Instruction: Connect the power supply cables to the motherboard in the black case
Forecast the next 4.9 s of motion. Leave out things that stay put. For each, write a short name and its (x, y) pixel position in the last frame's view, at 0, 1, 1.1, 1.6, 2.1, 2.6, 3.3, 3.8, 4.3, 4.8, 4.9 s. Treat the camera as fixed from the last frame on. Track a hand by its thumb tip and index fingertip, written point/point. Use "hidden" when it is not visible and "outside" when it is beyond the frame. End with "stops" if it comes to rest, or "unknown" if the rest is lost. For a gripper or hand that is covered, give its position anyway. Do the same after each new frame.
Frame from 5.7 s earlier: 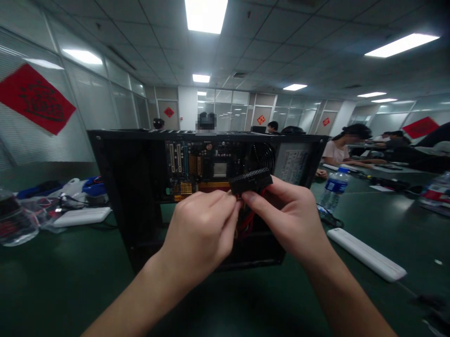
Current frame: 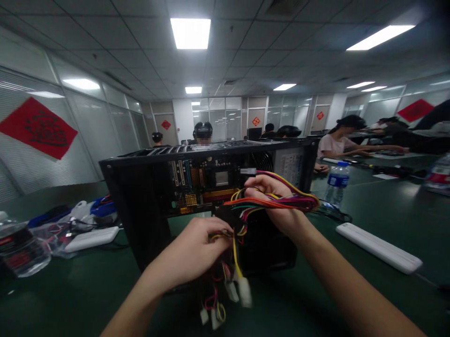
multicolored power supply cable bundle: (250, 213) (249, 220) (247, 228) (229, 236) (239, 235) (240, 225) (245, 241) (239, 244) (245, 247) stops
left hand: (234, 237)/(243, 245) (194, 261)/(207, 247) (206, 252)/(214, 222) (205, 231)/(209, 228) (226, 219)/(219, 199) (209, 205)/(206, 189) (242, 231)/(233, 194) (241, 222)/(235, 206) (239, 217)/(239, 207) (243, 214)/(242, 192) (242, 213)/(240, 190)
right hand: (245, 193)/(243, 191) (241, 197)/(242, 202) (232, 210)/(234, 209) (241, 248)/(221, 211) (248, 227)/(236, 197) (287, 207)/(278, 187) (254, 229)/(250, 233) (242, 227)/(248, 229) (246, 217)/(247, 194) (247, 210)/(253, 188) (247, 209)/(254, 188)

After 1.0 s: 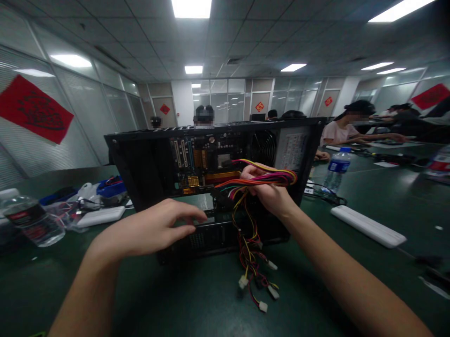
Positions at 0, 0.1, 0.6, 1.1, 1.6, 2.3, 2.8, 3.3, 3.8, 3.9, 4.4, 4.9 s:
multicolored power supply cable bundle: (250, 197) (247, 203) (230, 209) (240, 205) (242, 195) (246, 208) (240, 212) (246, 214) (248, 214) (247, 214) (244, 222) (237, 224)
left hand: (197, 230)/(210, 220) (209, 222)/(216, 199) (208, 203)/(212, 202) (228, 191)/(221, 174) (213, 177)/(209, 165) (244, 199)/(236, 168) (243, 192)/(238, 180) (242, 188)/(241, 180) (245, 185)/(244, 166) (244, 185)/(243, 165) (252, 193)/(244, 173) (227, 191)/(228, 193)
right hand: (242, 175)/(243, 180) (234, 186)/(235, 187) (241, 221)/(223, 188) (249, 197)/(239, 172) (288, 178)/(280, 159) (255, 198)/(251, 203) (243, 197)/(249, 199) (248, 188)/(249, 168) (249, 182)/(256, 162) (249, 180)/(256, 163) (244, 177)/(249, 163) (234, 179)/(235, 178)

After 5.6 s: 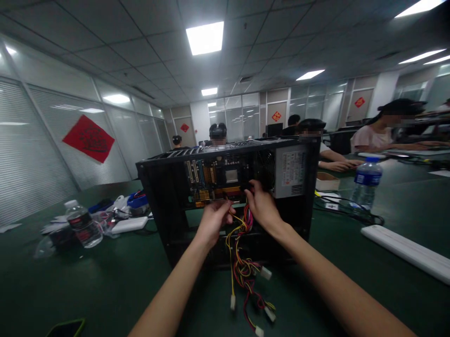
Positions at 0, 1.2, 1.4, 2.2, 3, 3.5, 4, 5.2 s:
multicolored power supply cable bundle: (243, 236) (241, 237) (240, 236) (243, 241) (243, 240) (244, 239) (243, 232) (236, 218)
left hand: (233, 200)/(233, 205) (225, 202)/(227, 209) (225, 205)/(229, 213) (232, 207)/(229, 209) (232, 207)/(229, 205) (230, 216)/(226, 212) (265, 293)/(271, 274) (218, 227)/(220, 223)
right hand: (248, 191)/(249, 183) (242, 191)/(243, 195) (244, 194)/(241, 196) (246, 196)/(243, 194) (244, 195)/(242, 197) (245, 192)/(243, 197) (245, 192)/(243, 196) (238, 203)/(241, 210)

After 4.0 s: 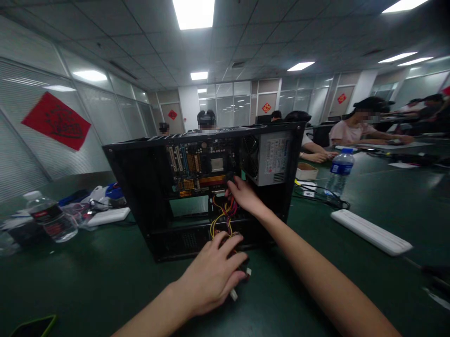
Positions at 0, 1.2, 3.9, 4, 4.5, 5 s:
multicolored power supply cable bundle: (225, 220) (220, 207) (217, 205) stops
left hand: (242, 275)/(250, 258) (201, 216)/(204, 212) (211, 202)/(215, 206) (212, 202)/(215, 206) (211, 203)/(216, 206) (212, 201)/(215, 199)
right hand: (229, 182)/(227, 185) (223, 192)/(225, 199) (216, 192)/(218, 194) (216, 191)/(218, 194) (215, 190)/(219, 193) (220, 191)/(222, 201)

